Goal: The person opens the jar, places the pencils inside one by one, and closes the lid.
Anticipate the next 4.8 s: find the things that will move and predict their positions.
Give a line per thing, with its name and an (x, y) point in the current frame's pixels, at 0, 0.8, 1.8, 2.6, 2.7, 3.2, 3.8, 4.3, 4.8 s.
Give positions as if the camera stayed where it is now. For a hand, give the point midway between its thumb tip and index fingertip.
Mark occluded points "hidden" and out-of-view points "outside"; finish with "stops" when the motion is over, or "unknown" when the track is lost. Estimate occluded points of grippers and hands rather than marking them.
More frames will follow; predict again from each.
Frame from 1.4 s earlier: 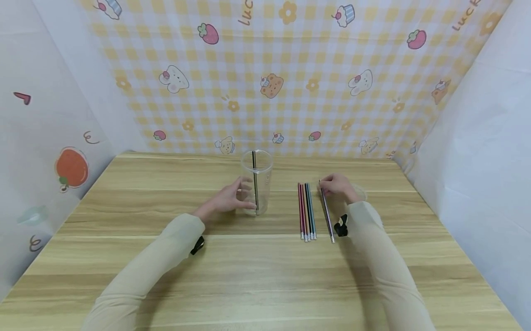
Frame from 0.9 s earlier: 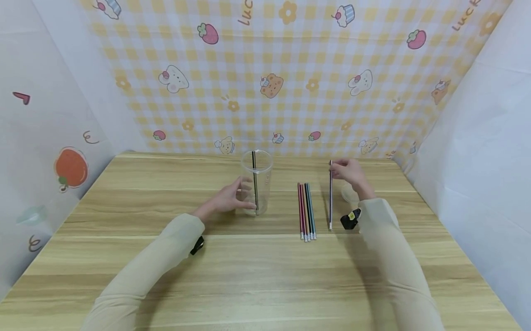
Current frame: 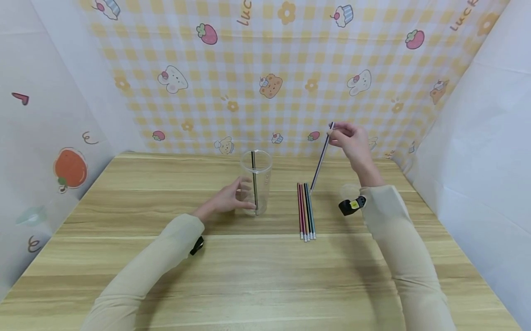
dark blue striped pencil: (322, 156) (316, 148) (310, 133) (304, 115) (303, 112) (278, 128) (268, 159) (261, 172) (258, 180)
right hand: (329, 129) (323, 118) (317, 100) (317, 81) (318, 79) (287, 98) (265, 129) (255, 141) (251, 149)

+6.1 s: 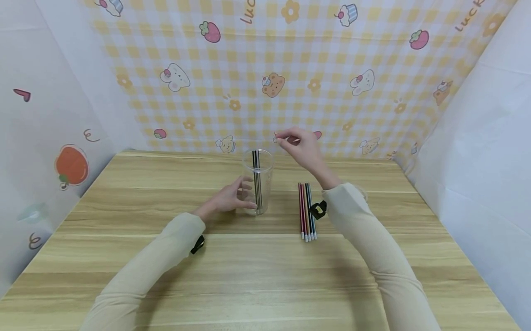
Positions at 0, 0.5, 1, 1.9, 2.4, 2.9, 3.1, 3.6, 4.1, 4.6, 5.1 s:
teal pencil: (312, 213) (312, 213) (312, 213) (312, 213) (312, 213) (314, 211) (315, 212) (315, 211) (319, 213) (324, 206) (326, 201)
right hand: (275, 138) (293, 153) (301, 171) (310, 183) (309, 186) (309, 187) (309, 187) (308, 190) (309, 186) (318, 177) (322, 169)

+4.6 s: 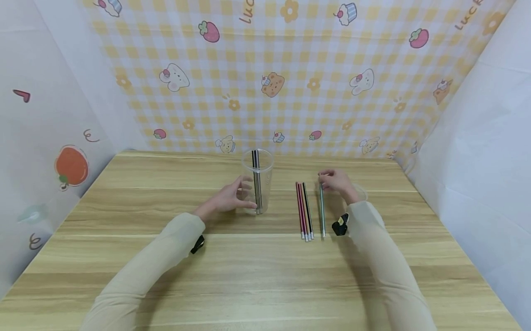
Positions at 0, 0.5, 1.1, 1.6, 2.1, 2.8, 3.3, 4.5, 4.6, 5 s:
teal pencil: (322, 206) (324, 201) (319, 188) (315, 178) (312, 162) (308, 141) (306, 126) (272, 150) (270, 156) (265, 169)
right hand: (317, 176) (322, 168) (320, 155) (316, 145) (316, 126) (318, 102) (325, 87) (274, 119) (269, 125) (261, 138)

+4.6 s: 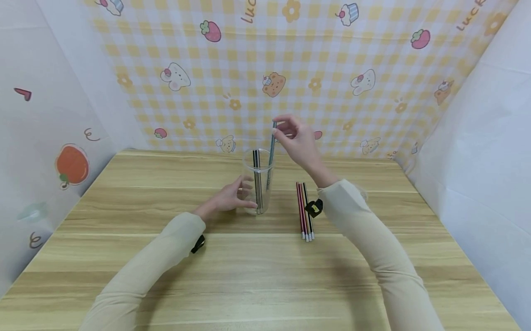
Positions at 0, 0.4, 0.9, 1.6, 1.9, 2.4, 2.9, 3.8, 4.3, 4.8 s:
teal pencil: (271, 156) (266, 169) (263, 177) stops
right hand: (270, 125) (262, 138) (258, 148) (257, 145) (258, 145) (257, 146) (272, 136) (298, 168) (304, 181) (302, 186)

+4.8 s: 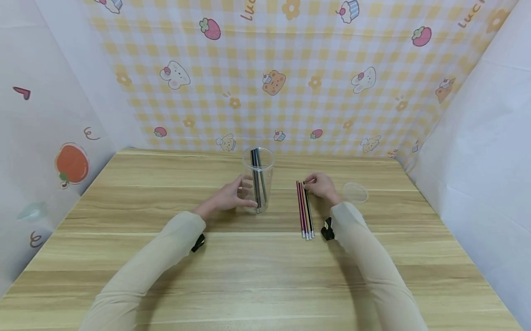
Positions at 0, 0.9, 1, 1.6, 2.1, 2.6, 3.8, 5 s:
black pencil: (309, 211) (313, 213) (314, 214) (317, 209) (322, 197) (320, 189) (314, 151) (279, 149)
right hand: (302, 184) (307, 188) (308, 188) (313, 178) (322, 165) (327, 156) (341, 123) (302, 128)

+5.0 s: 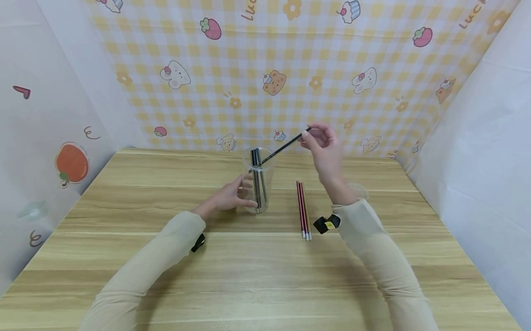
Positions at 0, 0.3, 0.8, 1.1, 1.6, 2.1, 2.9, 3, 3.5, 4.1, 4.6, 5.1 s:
black pencil: (280, 150) (271, 157) (261, 169) (259, 173) (261, 180) stops
yellow pencil: (307, 211) (307, 211) (307, 211) (307, 211) (307, 211) (307, 211) (307, 211) (307, 211) (308, 211) (311, 213) (315, 218) (318, 212)
right hand: (303, 129) (290, 134) (273, 143) (267, 148) (267, 151) (290, 141) (301, 181) (301, 182) (302, 188) (303, 186) (307, 190) (312, 178)

